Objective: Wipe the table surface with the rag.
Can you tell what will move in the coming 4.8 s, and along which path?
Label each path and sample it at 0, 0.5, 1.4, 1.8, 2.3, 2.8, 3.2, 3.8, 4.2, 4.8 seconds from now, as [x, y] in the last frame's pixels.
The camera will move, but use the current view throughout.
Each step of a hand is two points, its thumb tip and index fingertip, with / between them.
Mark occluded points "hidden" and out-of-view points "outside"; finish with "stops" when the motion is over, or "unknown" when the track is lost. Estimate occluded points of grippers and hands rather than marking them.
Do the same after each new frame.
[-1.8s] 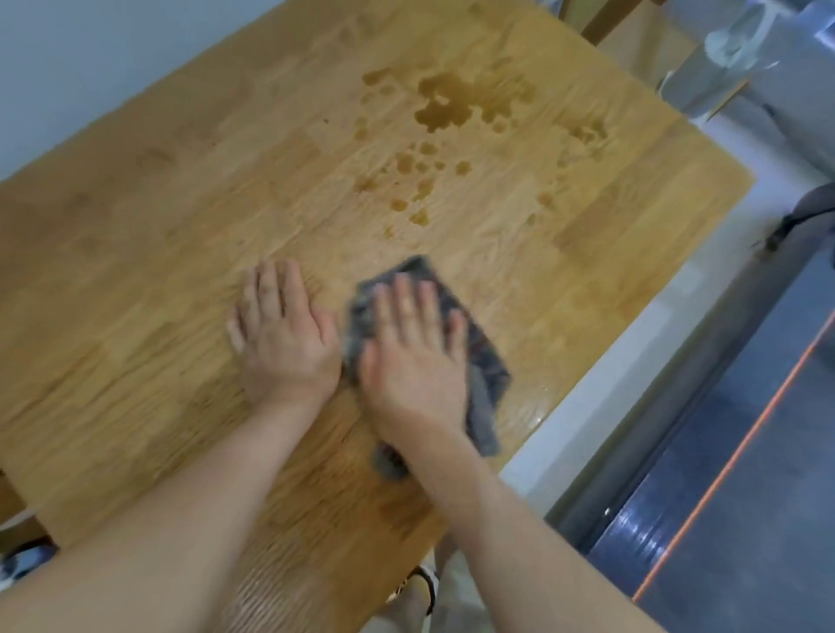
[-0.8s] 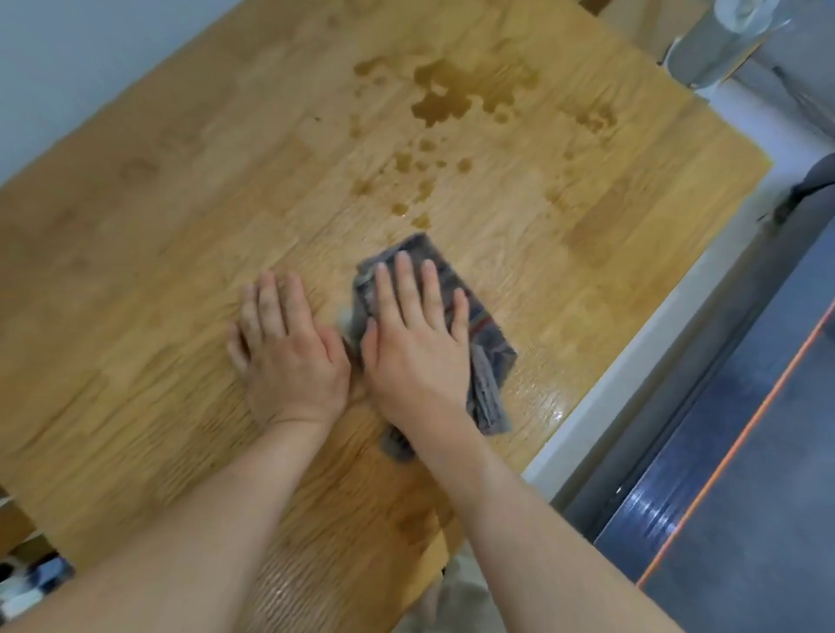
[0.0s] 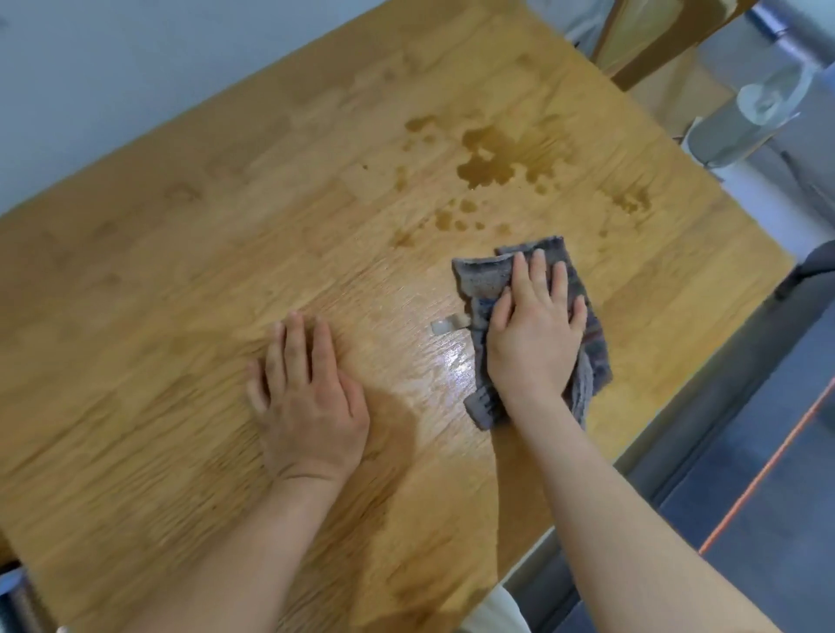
gray striped rag: [532, 329] [460, 401] [344, 233] [378, 310] [506, 381] [376, 304] [347, 214] [212, 219] [227, 167] [310, 212]
left hand: [337, 370]/[313, 323] [319, 340]/[311, 295] [267, 297]/[254, 256] [264, 297]/[253, 255] [264, 299]/[256, 264] [257, 295]/[258, 266] [250, 296]/[254, 269] [262, 300]/[251, 274] [270, 305]/[256, 276] [272, 305]/[256, 274]
right hand: [514, 290]/[529, 255] [415, 391]/[396, 349] [293, 226]/[292, 182] [320, 312]/[305, 267] [461, 365]/[455, 312] [326, 293]/[327, 242] [293, 206]/[286, 162] [163, 242]/[124, 223] [167, 179]/[143, 144] [266, 238]/[236, 216]

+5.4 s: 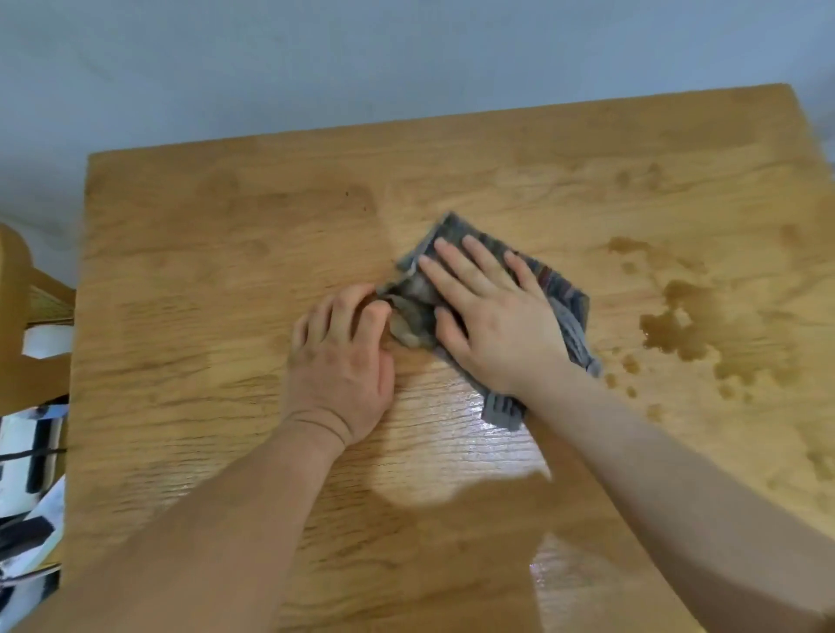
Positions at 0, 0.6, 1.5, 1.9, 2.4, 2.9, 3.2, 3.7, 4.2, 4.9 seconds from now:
gray striped rag: [493, 315] [526, 315] [648, 453] [672, 485] [698, 493] [752, 601] [831, 599] [788, 593] [770, 567] outside
left hand: [379, 352]/[379, 316] [381, 348]/[380, 314] [487, 419]/[481, 368] [476, 417]/[477, 366] [474, 415]/[478, 368] [504, 432]/[516, 381] [657, 506]/[674, 462] [660, 511]/[676, 461] [657, 514]/[669, 462] [659, 510]/[681, 457]
right hand: [444, 307]/[433, 258] [483, 295]/[492, 243] [611, 414]/[628, 359] [632, 444]/[654, 390] [661, 448]/[687, 396] [720, 541]/[770, 503] [793, 547]/[833, 502] [748, 540]/[784, 493] [724, 514]/[740, 457] outside

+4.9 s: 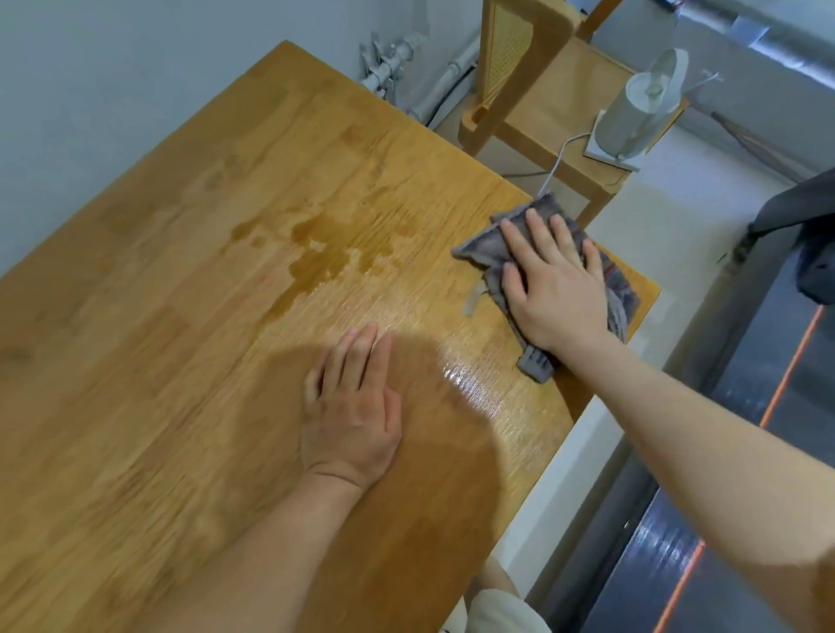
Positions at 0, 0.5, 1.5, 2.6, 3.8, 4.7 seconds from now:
gray striped rag: [551, 282] [554, 333] [296, 373] [207, 311] [356, 398] [392, 337]
left hand: [385, 385]/[383, 336] [343, 395]/[345, 347] [146, 391]/[127, 355] stops
right hand: [506, 265]/[506, 226] [508, 324]/[497, 282] [243, 383]/[223, 343] [152, 323]/[133, 291] [312, 398]/[297, 354] [356, 340]/[334, 301]

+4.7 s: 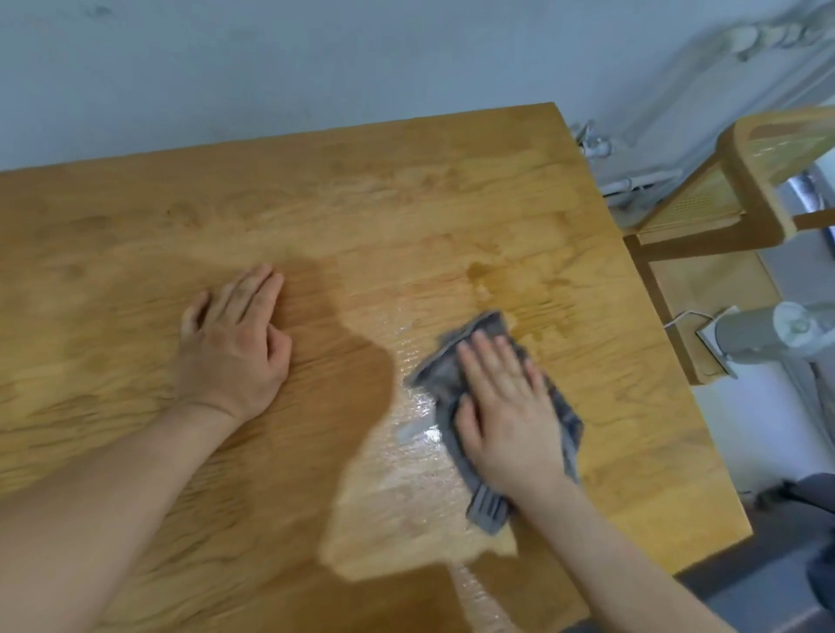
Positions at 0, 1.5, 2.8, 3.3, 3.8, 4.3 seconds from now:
gray striped rag: [500, 415] [441, 398] [492, 343] [501, 314] [444, 240] [490, 255]
left hand: [276, 325]/[275, 279] [361, 362]/[358, 315] [369, 282]/[364, 256] stops
right hand: [466, 395]/[467, 346] [391, 381]/[384, 335] [452, 336]/[436, 297] [457, 306]/[445, 270] [407, 229]/[401, 192] [454, 236]/[461, 200]

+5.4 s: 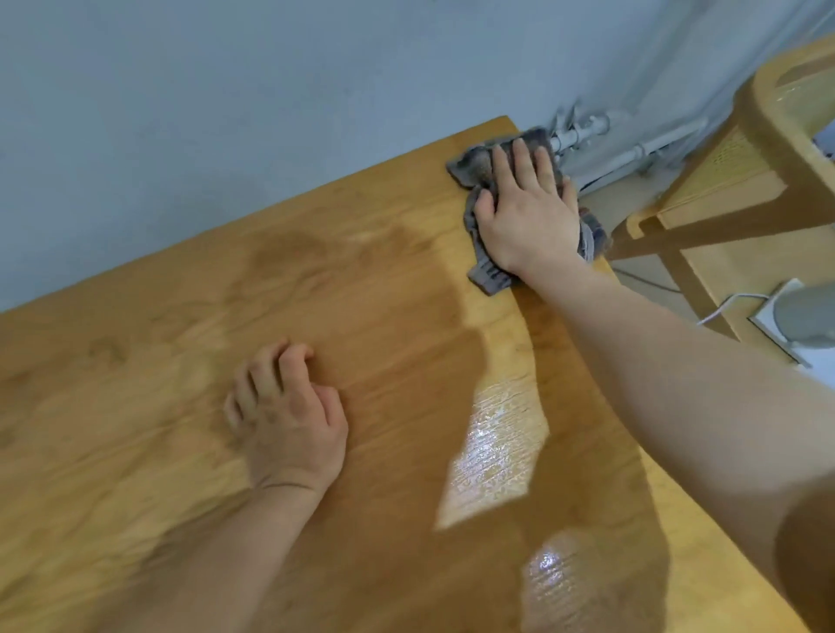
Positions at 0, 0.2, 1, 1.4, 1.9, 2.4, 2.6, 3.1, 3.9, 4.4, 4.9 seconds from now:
gray striped rag: [524, 207] [437, 202] [393, 253] [331, 256] [364, 230] [180, 302] [259, 266] [294, 298] [593, 320] [675, 425] [515, 189]
left hand: [312, 388]/[303, 357] [315, 389]/[304, 360] [312, 388]/[302, 362] [314, 388]/[301, 361] [139, 453]/[146, 420] [125, 462]/[122, 432] [131, 462]/[123, 433] [113, 464]/[114, 430] [520, 370]/[486, 311] [524, 374]/[491, 316] [446, 332]/[433, 289]
right hand: [485, 186]/[501, 146] [389, 178]/[398, 141] [346, 253]/[329, 213] [277, 251]/[273, 208] [312, 214]/[330, 172] [121, 304]/[115, 262] [200, 252]/[212, 213] [243, 299]/[242, 254] [547, 305]/[545, 255] [642, 392]/[647, 337] [483, 169]/[488, 130]

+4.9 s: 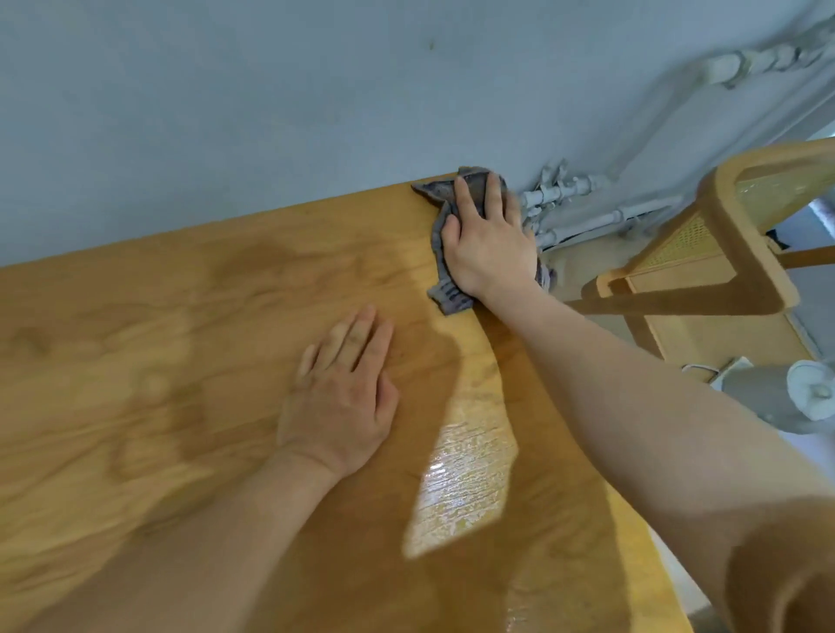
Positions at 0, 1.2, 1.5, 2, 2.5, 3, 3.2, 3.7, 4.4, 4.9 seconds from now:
gray striped rag: [481, 238] [485, 288] [467, 432] [348, 474] [110, 424] outside outside outside [74, 289] [97, 292]
left hand: [388, 370]/[385, 323] [383, 373]/[381, 329] [377, 387]/[371, 371] [222, 468]/[247, 417] outside outside outside outside outside outside
right hand: [452, 215]/[463, 178] [445, 284]/[443, 241] [410, 432]/[402, 378] [284, 474]/[291, 407] [36, 422]/[40, 359] outside outside outside outside/[55, 265] [7, 270]/[56, 262]

